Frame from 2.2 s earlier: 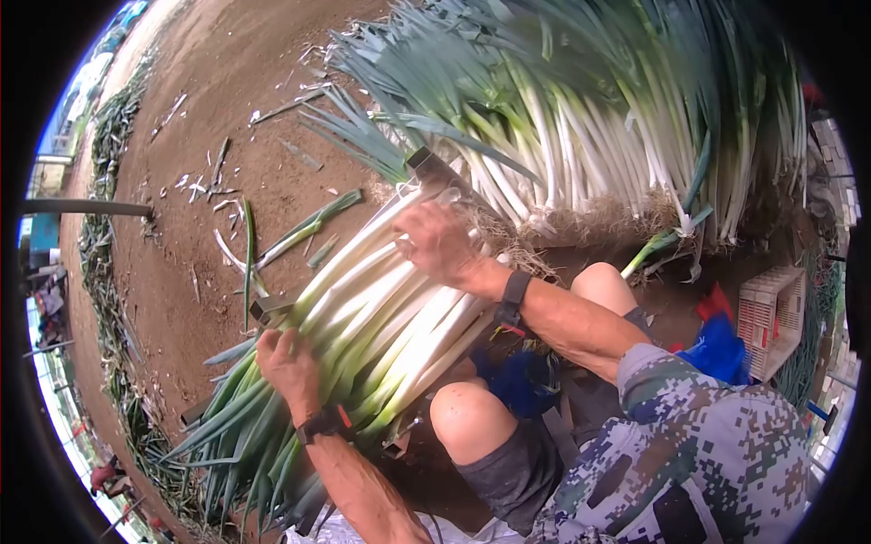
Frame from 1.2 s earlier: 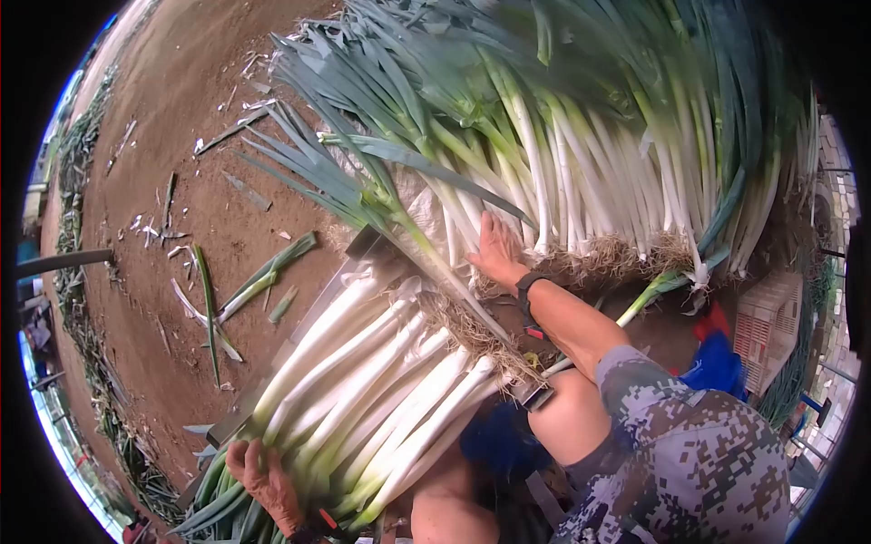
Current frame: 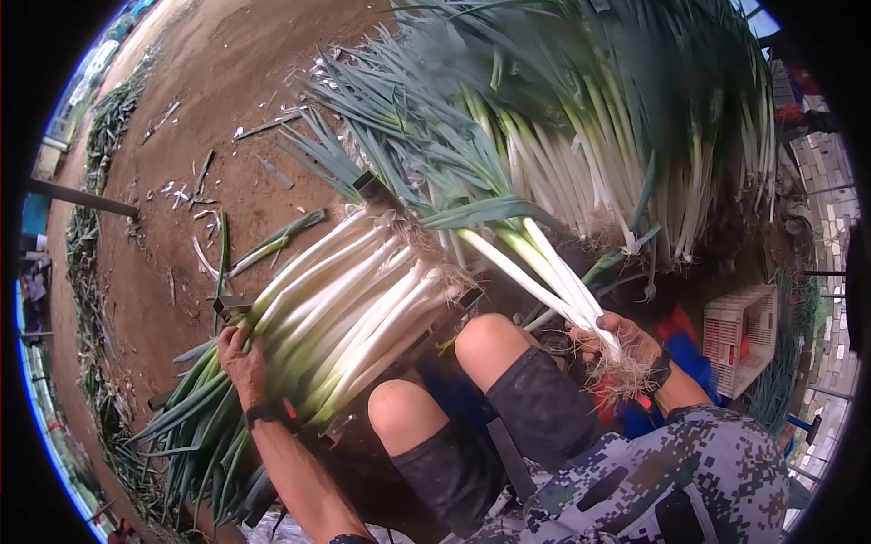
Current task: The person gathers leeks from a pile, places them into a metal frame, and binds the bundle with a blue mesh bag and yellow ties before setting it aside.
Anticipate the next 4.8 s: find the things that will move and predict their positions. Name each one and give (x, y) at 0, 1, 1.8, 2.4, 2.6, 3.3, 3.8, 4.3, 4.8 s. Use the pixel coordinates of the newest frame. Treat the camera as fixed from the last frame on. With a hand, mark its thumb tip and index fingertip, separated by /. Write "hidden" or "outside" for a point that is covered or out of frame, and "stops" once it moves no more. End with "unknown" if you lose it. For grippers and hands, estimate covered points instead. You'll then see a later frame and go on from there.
small bunch of leeks: (506, 228) (601, 359) (609, 351) (590, 377) (520, 390) (283, 395) (294, 403) (290, 410) (315, 407)
left hand: (256, 339)/(245, 328) (627, 378)/(632, 371) (652, 399)/(635, 382) (637, 424)/(617, 400) (594, 449)/(565, 433) (281, 452)/(263, 445) (303, 451)/(281, 438) (276, 454)/(261, 442) (311, 445)/(297, 423)
right hand: (600, 318)/(567, 323) (657, 445)/(636, 428) (721, 275)/(717, 275) (642, 483)/(677, 375) (594, 494)/(603, 417) (354, 326)/(320, 295) (339, 348)/(325, 331) (329, 376)/(314, 361) (380, 347)/(365, 334)

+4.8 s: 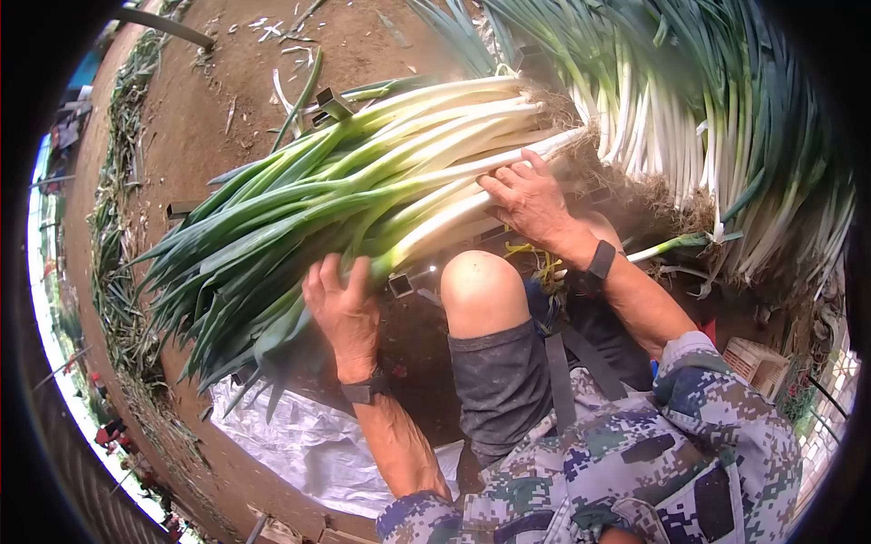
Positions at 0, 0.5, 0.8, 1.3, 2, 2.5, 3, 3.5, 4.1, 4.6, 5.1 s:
small bunch of leeks: (395, 245) (402, 246) (399, 250) (388, 236) (381, 204) (373, 231) (378, 234) (379, 228) (384, 207) stops
single thick leek: hidden hidden hidden hidden (355, 129) (355, 129) (335, 160) (432, 28) outside (284, 312) (369, 278)
left hand: (363, 294)/(364, 258) (361, 295)/(371, 259) (368, 290)/(382, 255) (374, 287)/(369, 251) (357, 208)/(334, 185) (367, 257)/(363, 235) (360, 252)/(359, 234) (361, 242)/(359, 222) (393, 321)/(373, 314) (329, 245)/(308, 222) (386, 311)/(374, 298)
right hand: (492, 207)/(487, 185) (511, 216)/(506, 202) (518, 223)/(517, 202) (447, 214)/(452, 199) (444, 152)/(449, 127) (445, 181)/(433, 153) (433, 129)/(429, 102) (623, 33)/outside (714, 82)/(725, 56) (462, 224)/(447, 187) (477, 223)/(468, 200)

